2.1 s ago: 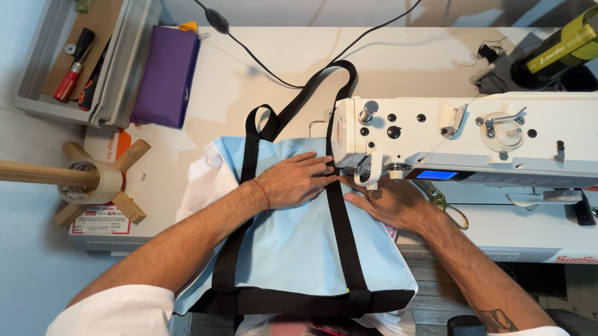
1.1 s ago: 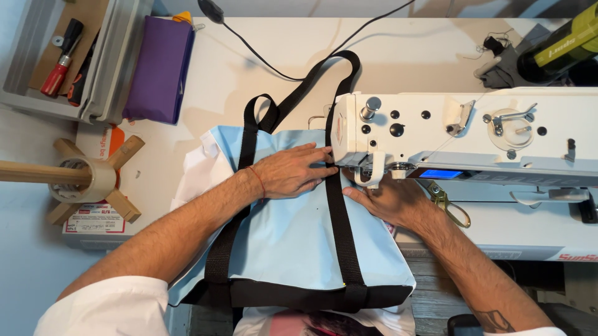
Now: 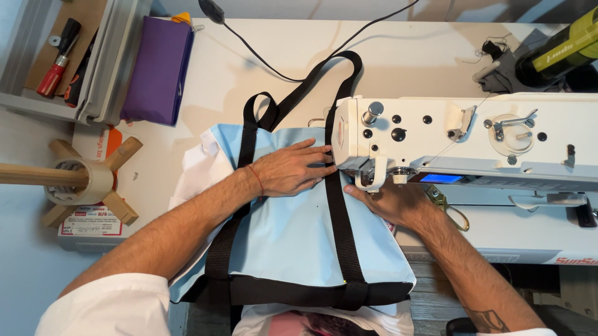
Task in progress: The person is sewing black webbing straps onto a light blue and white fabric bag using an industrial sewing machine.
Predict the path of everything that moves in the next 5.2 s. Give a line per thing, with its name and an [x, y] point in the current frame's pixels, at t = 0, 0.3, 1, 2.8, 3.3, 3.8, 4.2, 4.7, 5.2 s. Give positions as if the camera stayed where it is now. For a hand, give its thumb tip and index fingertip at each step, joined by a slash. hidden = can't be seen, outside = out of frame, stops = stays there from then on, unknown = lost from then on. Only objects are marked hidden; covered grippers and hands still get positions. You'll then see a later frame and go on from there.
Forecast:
light blue fabric bag with black straps: [292, 218] [292, 217] [288, 212] [283, 202] [300, 196] [299, 214] [297, 224] stops
left hand: [319, 181]/[334, 169] [320, 182]/[333, 171] [310, 192]/[322, 173] [270, 221]/[276, 177] [286, 256]/[289, 213] [332, 187]/[329, 172] [324, 199]/[331, 173] [318, 196]/[328, 171] [321, 194]/[327, 170]
right hand: [350, 194]/[357, 168] [350, 196]/[355, 168] [367, 202]/[382, 206] unknown

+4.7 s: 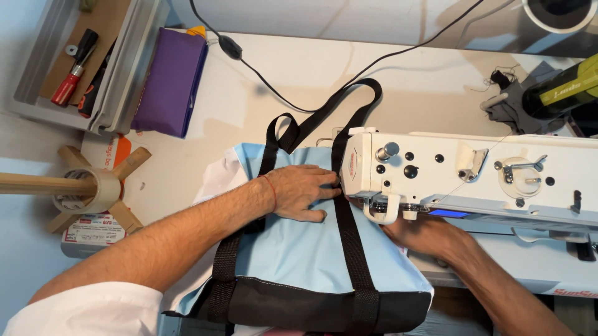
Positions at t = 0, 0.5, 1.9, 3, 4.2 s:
light blue fabric bag with black straps: [299, 241] [299, 238] [304, 237] [308, 236] [308, 231]
left hand: [324, 214]/[335, 188] [328, 213]/[335, 186] [337, 192]/[339, 166] [338, 193]/[344, 149] [339, 189]/[346, 145]
right hand: [381, 222]/[376, 217] [363, 205]/[349, 200] [391, 199]/[357, 190] [365, 216]/[352, 195] [358, 212]/[346, 181]

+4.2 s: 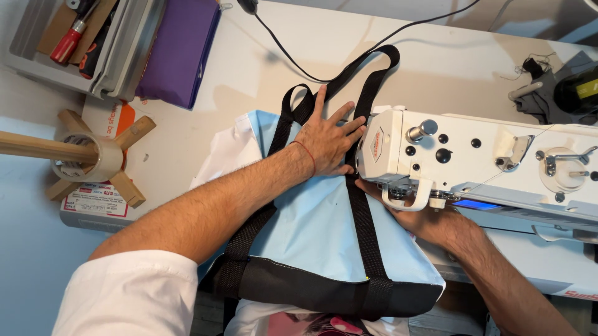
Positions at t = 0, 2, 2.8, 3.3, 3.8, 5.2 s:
light blue fabric bag with black straps: [316, 215] [317, 208] [309, 211] [319, 217] [364, 233] [392, 246]
gold-handled scissors: hidden [465, 231] [554, 247] [549, 252] stops
left hand: [350, 174]/[360, 128] [354, 162]/[367, 119] [343, 156]/[356, 122] [351, 160]/[355, 119] [348, 171]/[329, 133] [353, 199]/[355, 165]
right hand: [370, 198]/[359, 165] [585, 281]/[588, 275] [578, 262]/[592, 244] [400, 302]/[418, 269] [483, 223]/[499, 202] [499, 298]/[508, 288]

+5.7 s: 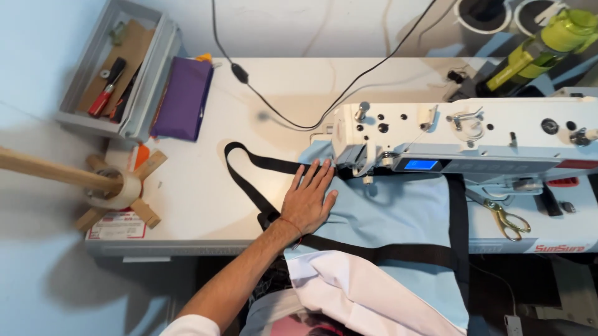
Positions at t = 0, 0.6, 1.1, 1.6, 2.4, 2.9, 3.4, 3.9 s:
light blue fabric bag with black straps: [378, 231] [381, 233] [382, 229] [388, 226] [394, 224] [388, 227] stops
left hand: [335, 195]/[331, 169] [335, 196]/[330, 171] [336, 195]/[329, 170] [338, 196]/[329, 168] [342, 206]/[338, 177] [341, 207]/[336, 175] [341, 206]/[335, 175] [324, 220]/[330, 194]

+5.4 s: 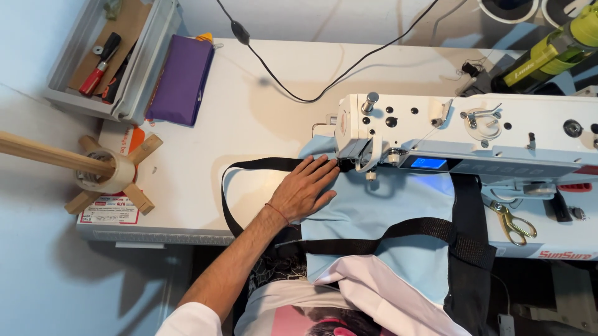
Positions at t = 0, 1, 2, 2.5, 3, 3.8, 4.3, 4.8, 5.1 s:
right hand: [356, 296]/[333, 282] [340, 295]/[320, 274] [342, 292]/[323, 273] [349, 300]/[324, 279] [352, 286]/[330, 273] [358, 318]/[349, 266] [353, 318]/[343, 265] [351, 312]/[341, 262] [352, 310]/[343, 260]

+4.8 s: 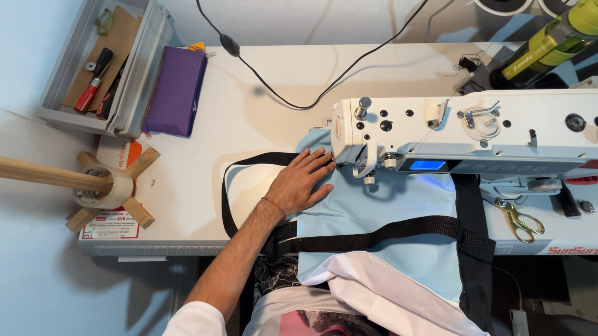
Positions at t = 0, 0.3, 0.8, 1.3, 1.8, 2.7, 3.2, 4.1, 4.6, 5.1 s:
light blue fabric bag with black straps: [383, 222] [384, 221] [384, 221] [379, 209] [370, 184] [371, 145] [370, 140] stops
left hand: [332, 187]/[332, 165] [331, 185]/[332, 161] [320, 143]/[328, 135] [318, 142]/[327, 130] [314, 178]/[310, 161] [337, 202]/[333, 172] [333, 201]/[332, 173] [335, 208]/[334, 185] [337, 210]/[335, 180] [336, 208]/[335, 177]
right hand: [354, 322]/[342, 271] [355, 319]/[343, 269] [355, 316]/[343, 267] [438, 263]/[461, 255] [434, 185]/[438, 176] [355, 248]/[357, 221] [329, 229]/[342, 198] [334, 250]/[340, 226] stops

